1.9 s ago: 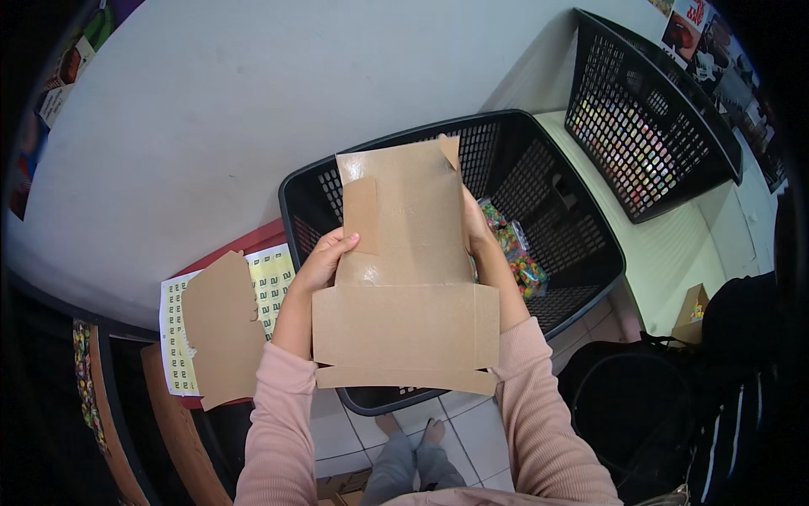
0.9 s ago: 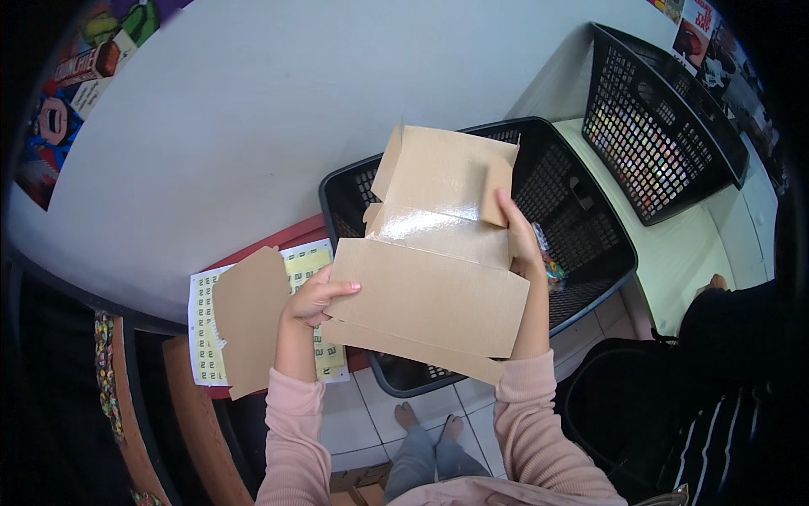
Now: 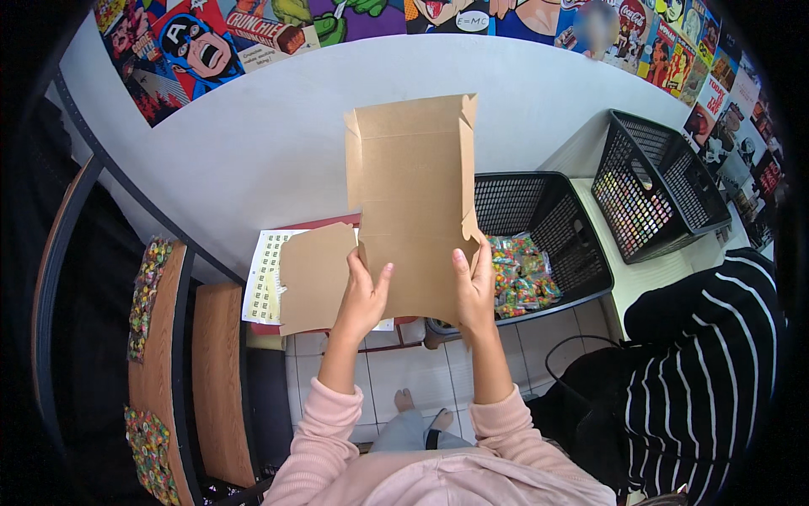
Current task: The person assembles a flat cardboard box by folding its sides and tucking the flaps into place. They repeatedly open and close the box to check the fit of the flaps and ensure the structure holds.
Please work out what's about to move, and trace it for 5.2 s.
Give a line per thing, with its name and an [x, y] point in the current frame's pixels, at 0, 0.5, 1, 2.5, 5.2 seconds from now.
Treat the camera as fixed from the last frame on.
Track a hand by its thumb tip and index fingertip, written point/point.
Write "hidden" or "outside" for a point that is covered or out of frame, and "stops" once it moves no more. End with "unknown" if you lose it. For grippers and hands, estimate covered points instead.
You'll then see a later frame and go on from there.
brown cardboard box blank: [412, 221] [420, 256] [395, 275] [376, 267] [411, 223]
left hand: [384, 265]/[361, 246] [326, 297]/[364, 281] [338, 305]/[351, 287] [341, 331]/[348, 342] [118, 165]/[113, 105]
right hand: [459, 249]/[466, 229] [526, 249]/[481, 236] [516, 291]/[477, 285] [431, 272]/[421, 284] [434, 261]/[443, 274]

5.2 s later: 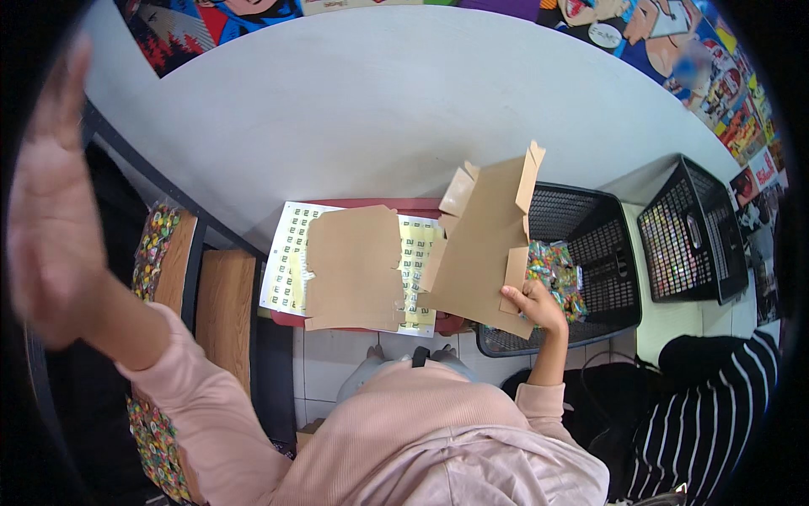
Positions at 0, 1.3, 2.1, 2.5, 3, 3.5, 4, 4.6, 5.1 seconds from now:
brown cardboard box blank: [483, 240] [468, 266] [473, 270] [474, 270] [475, 275] [480, 275] [477, 279] [473, 273] [471, 273]
right hand: [504, 290]/[507, 302] [484, 334]/[495, 322] [493, 342]/[500, 336] [498, 339]/[504, 329] [493, 344]/[490, 340] [486, 343]/[492, 349] [481, 343]/[493, 350] [490, 338]/[484, 348] [486, 340]/[480, 345]

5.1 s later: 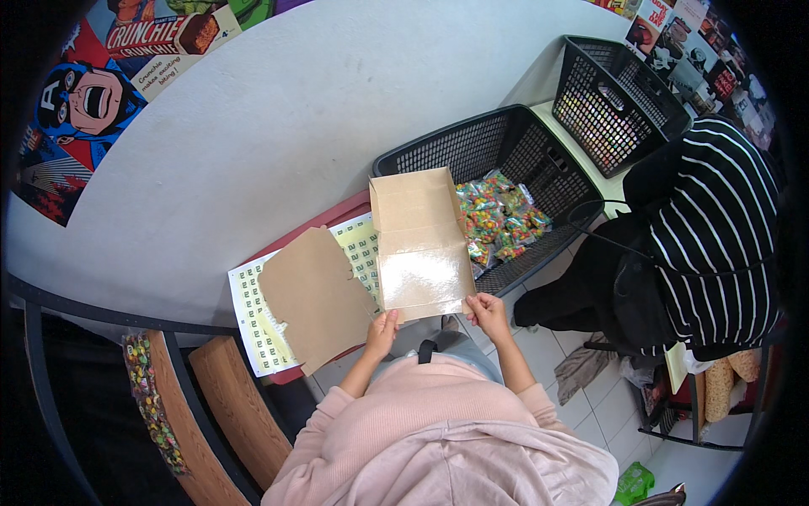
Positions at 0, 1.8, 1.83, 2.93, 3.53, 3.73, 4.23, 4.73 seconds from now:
brown cardboard box blank: [421, 244] [382, 257] [385, 259] [336, 308] [353, 270] [357, 254] [279, 233] [286, 271]
left hand: [393, 309]/[398, 323] [344, 313]/[351, 299] [340, 316]/[347, 302] [293, 338]/[277, 337] [297, 265]/[270, 232] [300, 252]/[293, 238] [308, 298]/[287, 282] [285, 338]/[293, 290]
right hand: [468, 297]/[465, 305] [478, 223]/[446, 223] [483, 216]/[449, 215] [399, 310]/[399, 287] [411, 258]/[407, 233] [422, 219]/[416, 195] [316, 288]/[307, 234] [343, 340]/[298, 295]

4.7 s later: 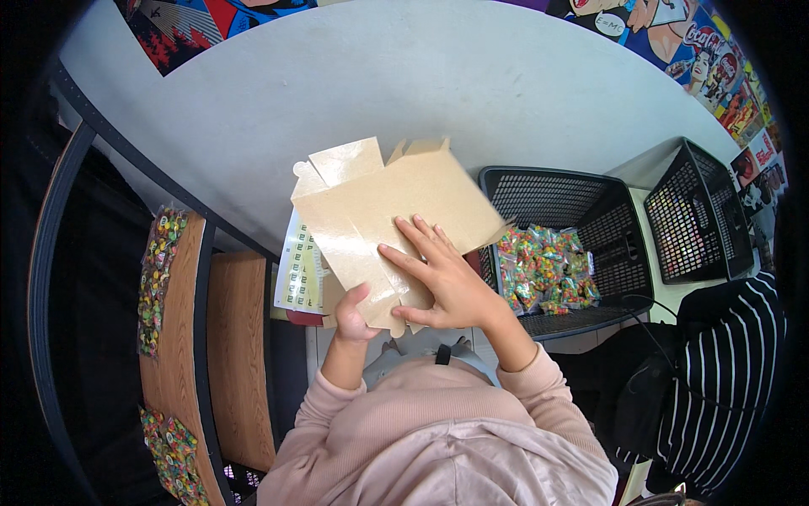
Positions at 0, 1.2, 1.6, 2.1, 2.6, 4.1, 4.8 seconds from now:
brown cardboard box blank: [386, 221] [395, 267] [396, 262] [398, 260] [396, 258] [396, 254] [368, 247]
left hand: [353, 281]/[378, 242] [373, 326]/[381, 314] [378, 310]/[381, 306] [378, 301]/[369, 292] [394, 327]/[397, 303] [391, 309]/[393, 287] [346, 296]/[371, 294]
right hand: [405, 310]/[387, 248] [424, 326]/[420, 312] [422, 314]/[423, 310] [421, 304]/[430, 296] [414, 314]/[416, 293] [414, 306]/[408, 288] [394, 304]/[390, 295]

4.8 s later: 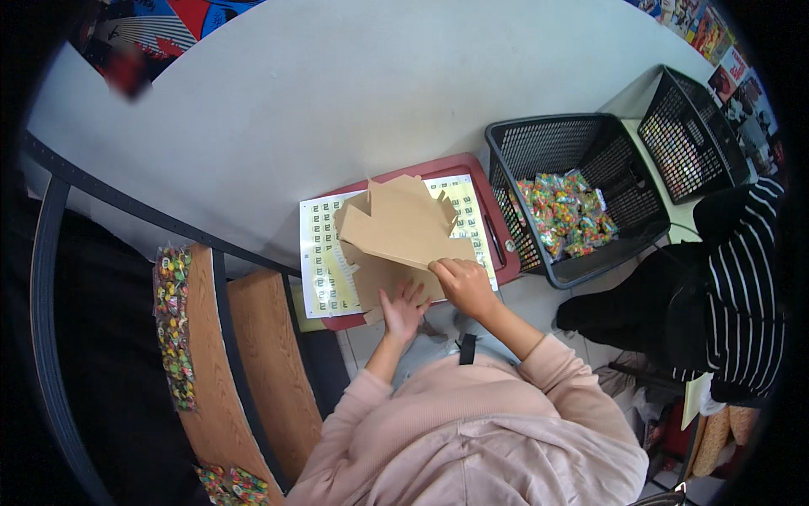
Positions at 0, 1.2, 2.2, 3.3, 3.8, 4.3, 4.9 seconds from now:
brown cardboard box blank: [402, 228] [456, 243] [477, 271] [455, 274] [417, 285] [403, 291] [446, 247]
right hand: [443, 280]/[437, 271] [440, 305]/[440, 267] [426, 306]/[425, 252] [428, 306]/[413, 291] [473, 343]/[458, 310] [484, 333]/[482, 298] [502, 289]/[497, 266]

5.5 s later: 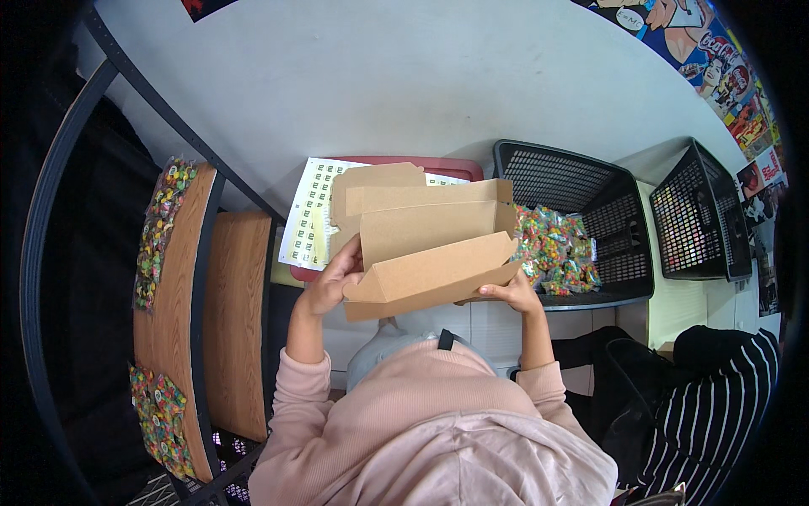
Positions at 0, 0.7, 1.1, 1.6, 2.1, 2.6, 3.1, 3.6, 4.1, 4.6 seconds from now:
brown cardboard box blank: [430, 250] [436, 294] [433, 291] [444, 214] [454, 216] [461, 214] [453, 215] [456, 240] [426, 225] [414, 241]
left hand: [365, 275]/[369, 226] [367, 317]/[380, 306] [386, 312]/[383, 301] [399, 257]/[390, 245] [429, 275]/[420, 259] [434, 274]/[423, 258] [423, 273]/[414, 253] [417, 260]/[415, 239] [368, 249]/[363, 236] [360, 249]/[359, 241]
right hand: [481, 288]/[485, 263] [487, 316]/[487, 306] [485, 319]/[487, 307] [503, 248]/[502, 236] [469, 239]/[466, 234] [528, 218]/[525, 209] [507, 220]/[504, 216] [503, 204]/[507, 192] [498, 247]/[507, 223] [473, 249]/[483, 233]

